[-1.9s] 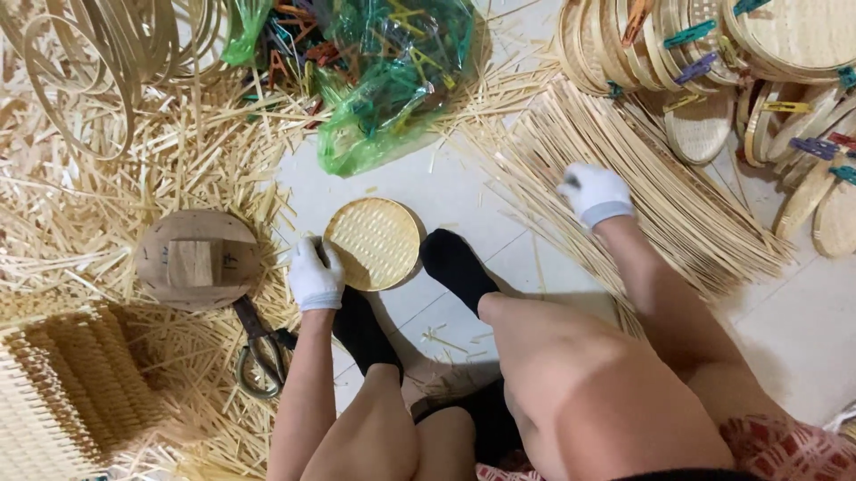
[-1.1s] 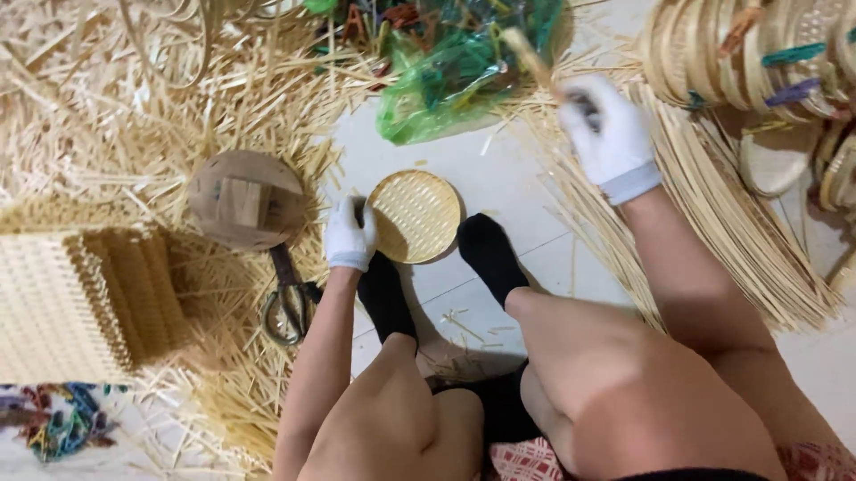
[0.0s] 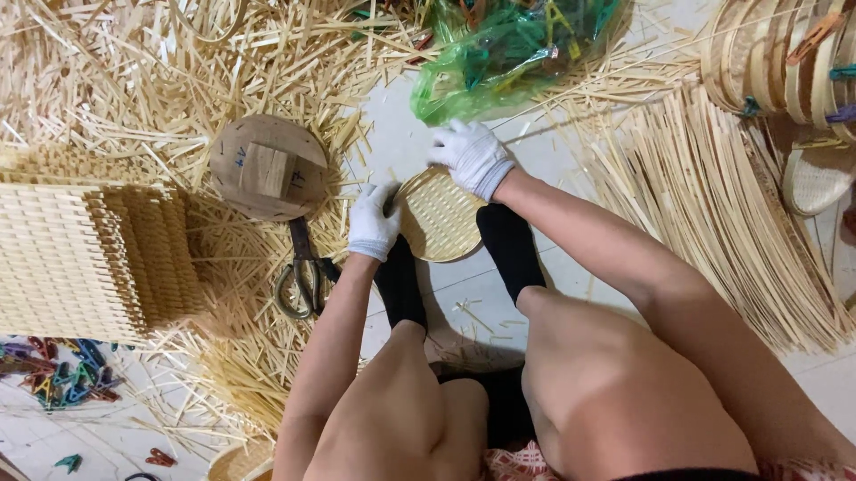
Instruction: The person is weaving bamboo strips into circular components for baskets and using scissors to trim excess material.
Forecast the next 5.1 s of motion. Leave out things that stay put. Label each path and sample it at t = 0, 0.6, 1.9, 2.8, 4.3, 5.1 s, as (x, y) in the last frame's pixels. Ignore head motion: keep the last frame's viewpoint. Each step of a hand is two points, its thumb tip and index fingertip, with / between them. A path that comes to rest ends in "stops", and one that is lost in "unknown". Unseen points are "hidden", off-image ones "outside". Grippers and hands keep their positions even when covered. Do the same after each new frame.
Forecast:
long thin bamboo strip: (515, 138) (426, 176) (536, 201) (527, 199) (524, 197) (551, 206)
green plastic bag of clips: (515, 51) (515, 51) (516, 10) (517, 13) (517, 34) (515, 37)
teal plastic clip: hidden hidden hidden hidden (485, 74) (438, 173)
left hand: (398, 204)/(400, 185) (413, 189)/(405, 189) (415, 186)/(413, 177) stops
right hand: (440, 164)/(434, 165) (440, 180)/(444, 167) (589, 109)/(584, 106) (487, 76)/(487, 67) (503, 59)/(508, 58) (429, 187)/(432, 160)

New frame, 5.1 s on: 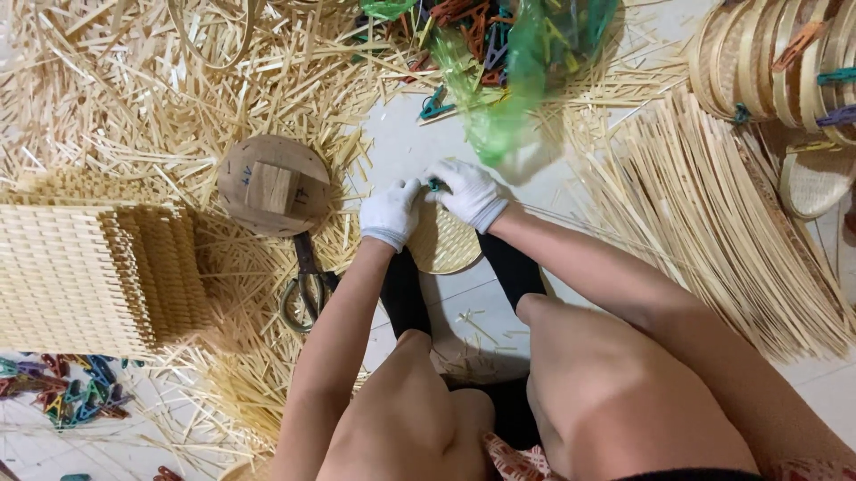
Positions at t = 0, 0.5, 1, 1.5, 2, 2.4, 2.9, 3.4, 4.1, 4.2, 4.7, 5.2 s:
round woven bamboo tray: (444, 231) (463, 202) (461, 208) (449, 206) (446, 215) (447, 218) (441, 215) (443, 215) (441, 211) (440, 214) stops
long thin bamboo strip: (548, 214) (546, 67) (467, 162) (435, 162) (541, 190) (540, 196) (429, 173) (430, 172) (430, 167) (428, 172) (427, 174) (436, 174)
teal plastic clip: (436, 184) (417, 209) (418, 232) (420, 242) (420, 257) (420, 258) (463, 259) (464, 257) (491, 205) (487, 213) hidden hidden
left hand: (417, 199)/(417, 189) (407, 200)/(408, 201) (421, 198)/(413, 197) (408, 209)/(401, 213) (401, 196)/(398, 193) (414, 194)/(410, 180) (399, 215)/(387, 207) (399, 220)/(405, 178) (399, 208)/(390, 201) (398, 215)/(388, 192) (396, 222)/(404, 177) (404, 203)/(413, 181)
right hand: (428, 198)/(430, 172) (443, 157)/(441, 159) (477, 164)/(486, 161) (453, 165)/(451, 156) (439, 180)/(442, 173) (443, 175)/(442, 171) (450, 170)/(456, 159) (454, 175)/(451, 169) (449, 154)/(457, 150) (450, 173)/(454, 168) (455, 174)/(451, 167) (458, 174)/(463, 171)

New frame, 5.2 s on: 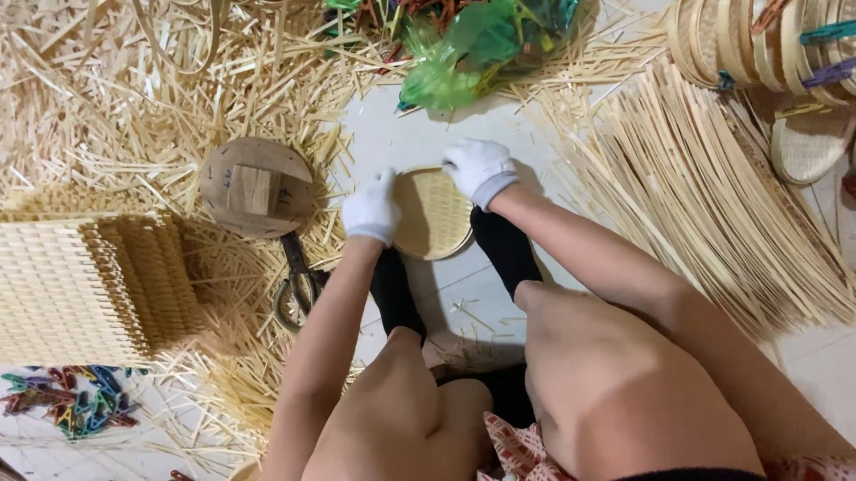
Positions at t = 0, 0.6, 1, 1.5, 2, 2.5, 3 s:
round woven bamboo tray: (429, 212) (422, 223) (424, 237) (419, 234) (423, 232) (461, 249) outside
long thin bamboo strip: (421, 168) (410, 186) (411, 187) (417, 182) hidden hidden hidden
teal plastic clip: hidden hidden hidden (445, 184) (420, 182) (423, 187) outside
left hand: (391, 200)/(399, 177) (386, 223)/(401, 184) (384, 225)/(399, 185) (385, 225)/(398, 185) (390, 204)/(394, 184) (396, 192)/(396, 186) (344, 194)/(346, 183)
right hand: (443, 167)/(448, 164) (428, 185)/(425, 181) (424, 181)/(424, 182) (441, 195)/(453, 181) (433, 182)/(426, 171) (432, 185)/(432, 180) outside

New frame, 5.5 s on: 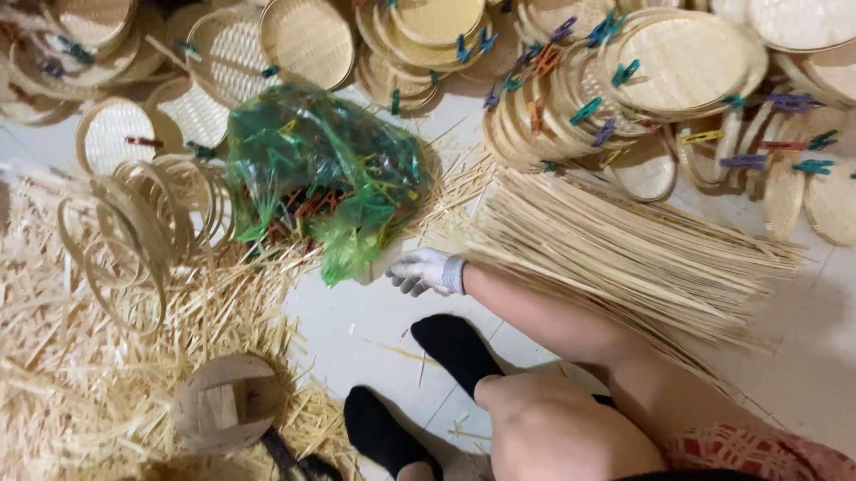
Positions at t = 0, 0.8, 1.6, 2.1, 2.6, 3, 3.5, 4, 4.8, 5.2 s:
square woven bamboo mat: hidden outside outside (331, 365) (350, 358) (357, 356) (354, 354) (358, 355) (331, 371) (320, 386)
round wooden mold with block handle: (229, 401) (229, 401) (229, 401) (229, 387) (367, 361) (377, 353) (377, 349) (375, 350) (380, 358) (384, 363)
left hand: (147, 436)/(96, 449) outside outside (252, 396)/(182, 391) (382, 374)/(336, 352) (391, 367)/(349, 340) (390, 366)/(349, 336) (390, 369)/(348, 337) (322, 387)/(306, 372) (295, 361)/(300, 358)
right hand: (396, 269)/(391, 274) (392, 297)/(390, 300) (346, 378)/(323, 360) (385, 331)/(378, 326) (402, 307)/(398, 309) (410, 309)/(405, 310) (408, 309)/(405, 306) (410, 310)/(408, 309) (390, 335)/(383, 334) (392, 340)/(383, 337)

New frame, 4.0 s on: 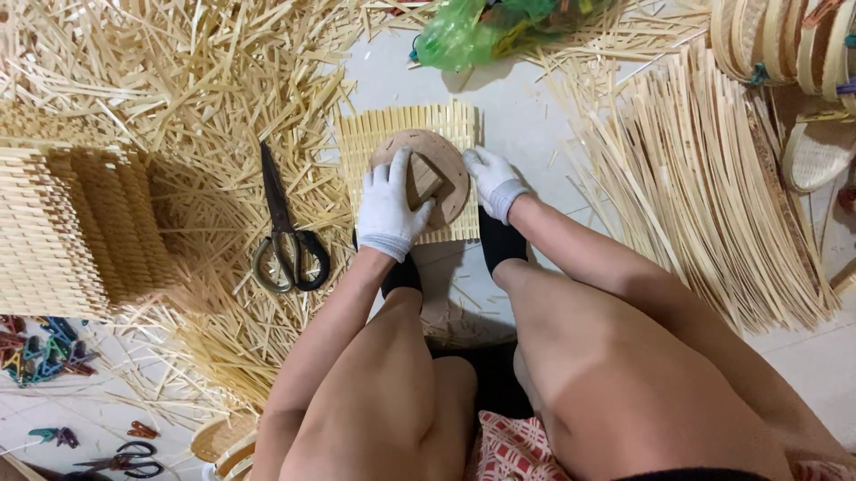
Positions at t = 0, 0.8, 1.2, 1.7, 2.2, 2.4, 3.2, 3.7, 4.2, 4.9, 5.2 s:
round wooden mold with block handle: (421, 178) (416, 187) (418, 195) (418, 184) (422, 184) (420, 185) (422, 196) (401, 206) hidden hidden hidden
left hand: (428, 207)/(403, 147) (357, 187)/(343, 160) (330, 139)/(333, 137) (247, 148)/(253, 155) (245, 150)/(251, 148) (173, 271)/(183, 275) (345, 145)/(335, 135) (208, 290)/(134, 281) (400, 192)/(400, 163) (381, 146)/(357, 114) (386, 150)/(365, 106)
right hand: (465, 153)/(460, 150) (444, 171)/(432, 164) (445, 177)/(431, 167) (453, 170)/(439, 157) (456, 168)/(443, 159) (453, 169)/(441, 161) (452, 183)/(438, 166) (435, 182)/(420, 149) (454, 183)/(424, 198) (439, 171)/(424, 90) (441, 169)/(421, 89)

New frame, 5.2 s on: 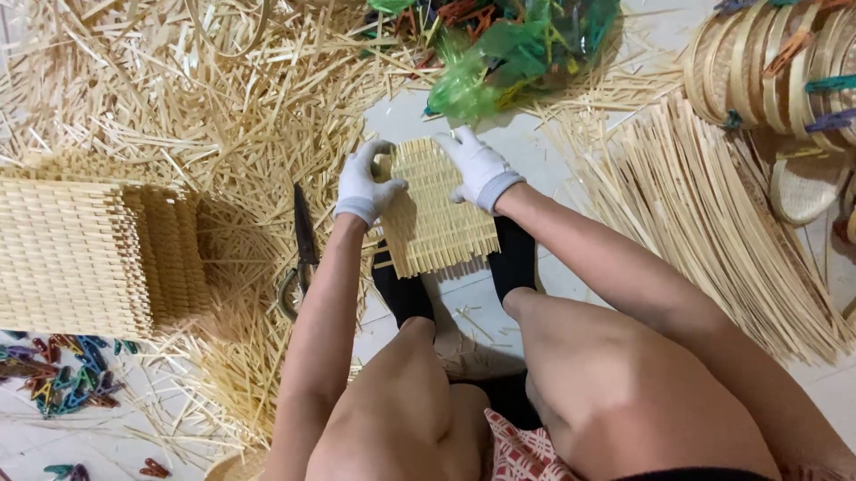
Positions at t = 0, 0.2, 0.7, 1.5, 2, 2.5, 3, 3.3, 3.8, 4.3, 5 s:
square woven bamboo mat: (436, 206) (435, 206) (432, 208) (424, 202) (427, 204) (425, 200) (427, 202) (425, 200) (427, 200) (422, 193) (429, 208)
left hand: (404, 187)/(388, 150) (405, 187)/(388, 158) (401, 187)/(388, 161) (406, 266)/(423, 209) (409, 266)/(429, 213) (406, 258)/(427, 211) (404, 263)/(429, 212) (406, 260)/(429, 213) (410, 275)/(427, 213) (457, 263)/(434, 204) (443, 245)/(431, 195)
right hand: (453, 202)/(435, 135) (455, 203)/(438, 139) (453, 204)/(436, 144) (474, 254)/(446, 196) (472, 260)/(448, 198) (461, 255)/(446, 196) (472, 255)/(447, 199) (472, 242)/(446, 194) (473, 245)/(447, 196) (452, 258)/(445, 194) (400, 177)/(389, 144)

